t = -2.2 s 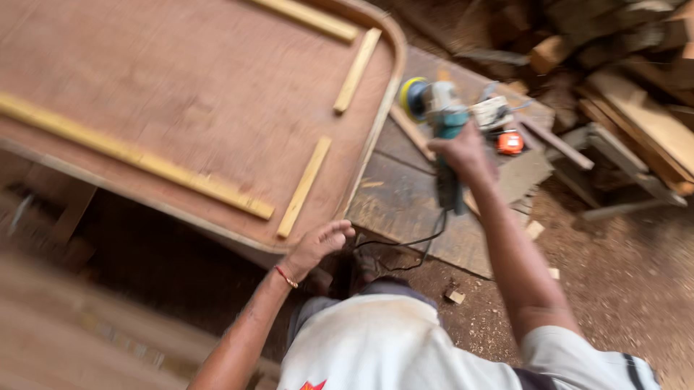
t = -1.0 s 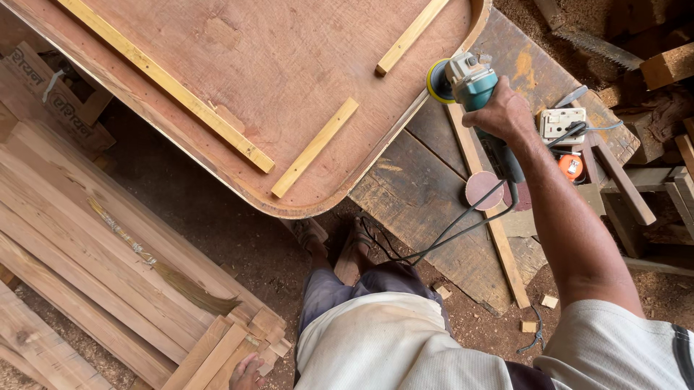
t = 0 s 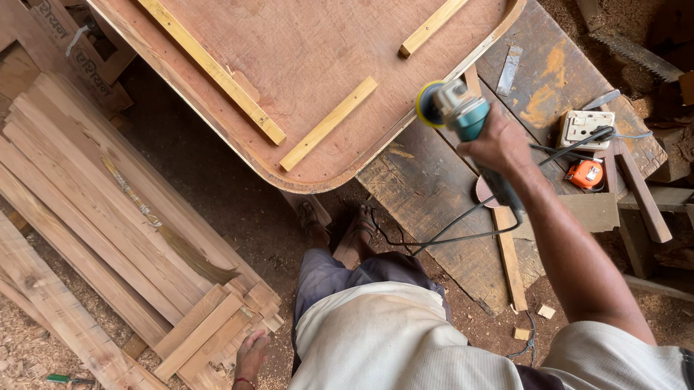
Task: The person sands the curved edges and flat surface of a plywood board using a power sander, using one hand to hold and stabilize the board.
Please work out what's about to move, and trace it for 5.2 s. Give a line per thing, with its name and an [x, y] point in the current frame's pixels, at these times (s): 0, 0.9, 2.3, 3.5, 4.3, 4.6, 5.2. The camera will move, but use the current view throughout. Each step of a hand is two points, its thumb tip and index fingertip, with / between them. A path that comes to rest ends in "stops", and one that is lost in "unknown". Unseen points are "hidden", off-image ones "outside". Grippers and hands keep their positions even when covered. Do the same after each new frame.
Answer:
teal power sander with yellow disc: [473, 122] [433, 169] [407, 177] [420, 166] [403, 213] [398, 200] [467, 161]
black power cord: [450, 241] [430, 246] [398, 250] [392, 238] [386, 279] [389, 270] [438, 243]
left hand: [267, 332]/[265, 326] [261, 328]/[260, 322] [256, 325]/[256, 319] [244, 346]/[246, 339] [238, 340]/[239, 333] [249, 338]/[249, 331] [282, 298]/[281, 292]
right hand: [464, 152]/[487, 117] [431, 196]/[447, 160] [402, 204]/[425, 170] [408, 192]/[433, 159] [394, 240]/[418, 201] [394, 226]/[420, 189] [455, 186]/[479, 153]

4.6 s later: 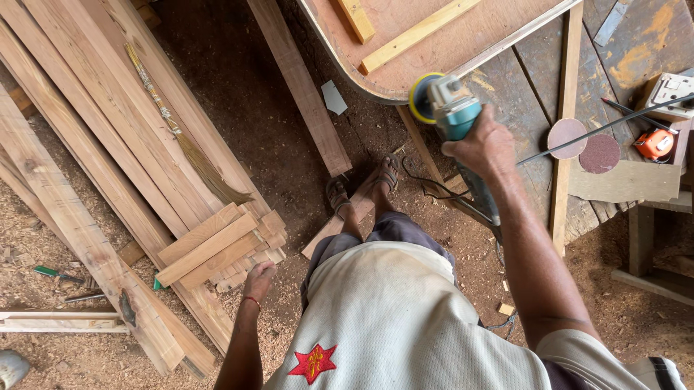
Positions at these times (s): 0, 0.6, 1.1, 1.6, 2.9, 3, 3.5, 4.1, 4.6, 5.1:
teal power sander with yellow disc: [461, 122] [533, 94] [506, 111] [578, 72] [536, 89] [545, 82] [487, 100] outside [549, 5] [484, 55]
black power cord: [439, 195] [487, 178] [495, 159] [515, 169] [503, 161] [502, 164] [496, 148] [508, 149] [500, 105] [449, 82]
left hand: [276, 265]/[275, 261] [312, 231]/[310, 227] [391, 127]/[384, 112] [441, 95]/[438, 78] [390, 92]/[393, 68] [390, 91]/[392, 66] [387, 90]/[391, 71] [425, 69]/[421, 65] [425, 34]/[430, 28] [375, 1]/outside
right hand: [453, 148]/[484, 113] [517, 118]/[546, 87] [497, 132]/[526, 106] [555, 93]/[596, 62] [519, 110]/[547, 84] [526, 107]/[557, 80] [484, 122]/[505, 93] [569, 15]/outside [532, 27]/[569, 2] [464, 64]/[502, 52]

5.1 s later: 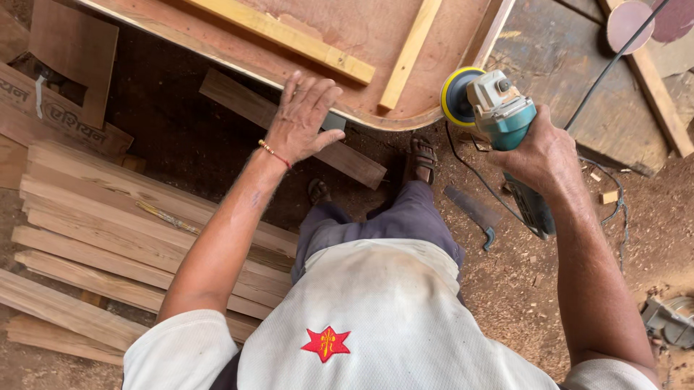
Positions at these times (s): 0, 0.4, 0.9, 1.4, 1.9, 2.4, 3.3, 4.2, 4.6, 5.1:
teal power sander with yellow disc: [510, 130] [463, 151] [445, 153] [430, 168] [464, 157] [450, 156] [373, 148] [359, 151] [430, 162] [386, 157]
black power cord: [483, 182] [414, 228] [418, 219] [499, 157] [356, 226] [404, 190] [437, 149] [426, 151] [358, 205] [351, 206]
left hand: [341, 135]/[338, 88] [325, 109]/[346, 68] [255, 201]/[251, 177] [225, 229]/[226, 218] [198, 174]/[199, 165] [206, 202]/[207, 195] [206, 191]/[207, 184] [184, 195]/[186, 187] [187, 195]/[189, 187] [199, 193]/[200, 185]
right hand: [491, 158]/[531, 112] [448, 181]/[483, 144] [431, 183]/[467, 148] [405, 182]/[446, 175] [436, 177]/[483, 156] [427, 183]/[465, 158] [357, 173]/[396, 150] [340, 178]/[383, 156] [400, 181]/[447, 165] [368, 184]/[405, 162]

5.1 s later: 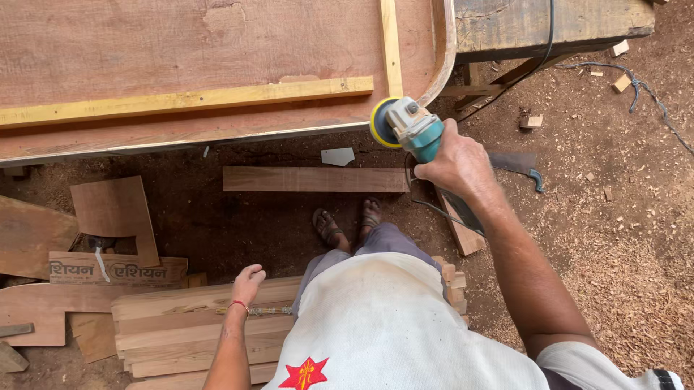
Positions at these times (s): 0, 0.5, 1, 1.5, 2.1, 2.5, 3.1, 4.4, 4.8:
teal power sander with yellow disc: [427, 141] [508, 79] [576, 64] [550, 106] [458, 137] [370, 149] [396, 144] [239, 153] [299, 153]
black power cord: [418, 200] [475, 183] [496, 134] [474, 177] [429, 169] [352, 190] [367, 196] [309, 136] [270, 221]
left hand: [267, 267]/[264, 261] [341, 171]/[339, 161] [432, 86]/[419, 97] [420, 102]/[413, 98] [316, 124]/[319, 119] [242, 127]/[247, 123] [137, 130]/[141, 128] [121, 143]/[118, 128] [118, 141]/[114, 125]
right hand: [424, 173]/[446, 137] [500, 113]/[523, 73] [548, 87]/[576, 55] [526, 130]/[563, 95] [440, 166]/[477, 131] [358, 177]/[392, 142] [375, 170]/[416, 143] [231, 182]/[264, 154] [280, 184]/[317, 153]

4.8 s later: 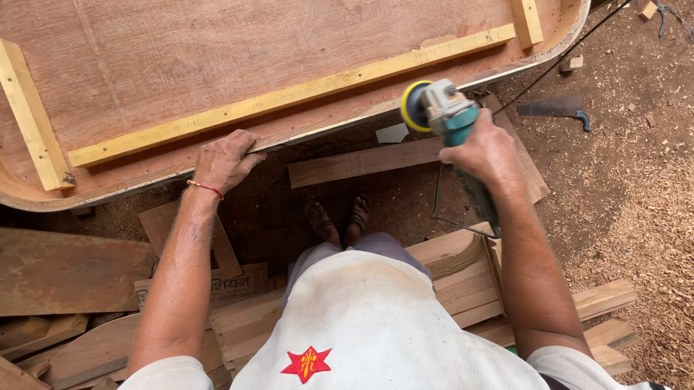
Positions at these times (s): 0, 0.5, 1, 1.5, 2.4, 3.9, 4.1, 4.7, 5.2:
teal power sander with yellow disc: [460, 128] [490, 111] [466, 113] [528, 97] [331, 157] [228, 188] [239, 184] [215, 193] [300, 174]
black power cord: [436, 200] [475, 156] [448, 184] [497, 148] hidden [294, 180] [323, 194] [326, 150] [345, 145]
left hand: [265, 157]/[255, 143] [261, 156]/[252, 143] [258, 157]/[250, 143] [270, 152]/[264, 136] [102, 176]/[74, 160] [80, 183]/[62, 176] [83, 183]/[52, 168] [64, 191]/[74, 185] [61, 190]/[68, 183]
right hand: [445, 161]/[476, 124] [469, 143]/[509, 111] [457, 147]/[485, 110] [504, 124]/[552, 92] [321, 191]/[346, 152] [229, 222]/[251, 171] [238, 221]/[255, 171] [221, 228]/[236, 180] [291, 208]/[317, 166]

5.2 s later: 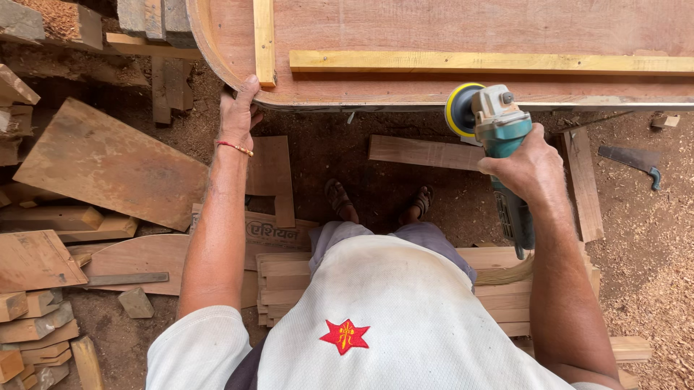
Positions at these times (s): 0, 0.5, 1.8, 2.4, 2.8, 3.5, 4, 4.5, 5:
teal power sander with yellow disc: [505, 139] [409, 124] [589, 130] outside outside outside outside outside [549, 22]
black power cord: [586, 124] hidden hidden [626, 196] [656, 213] outside [662, 68] [524, 28] outside
left hand: [255, 83]/[236, 79] [250, 80]/[241, 77] [412, 132]/[419, 82] [480, 122]/[523, 87] [578, 175]/[599, 143] outside outside [464, 103]/[484, 69] [377, 117]/[402, 77]
right hand: [482, 168]/[524, 136] [409, 158]/[432, 119] [564, 160]/[601, 132] [684, 148]/outside outside outside outside outside [545, 65]/[540, 1]

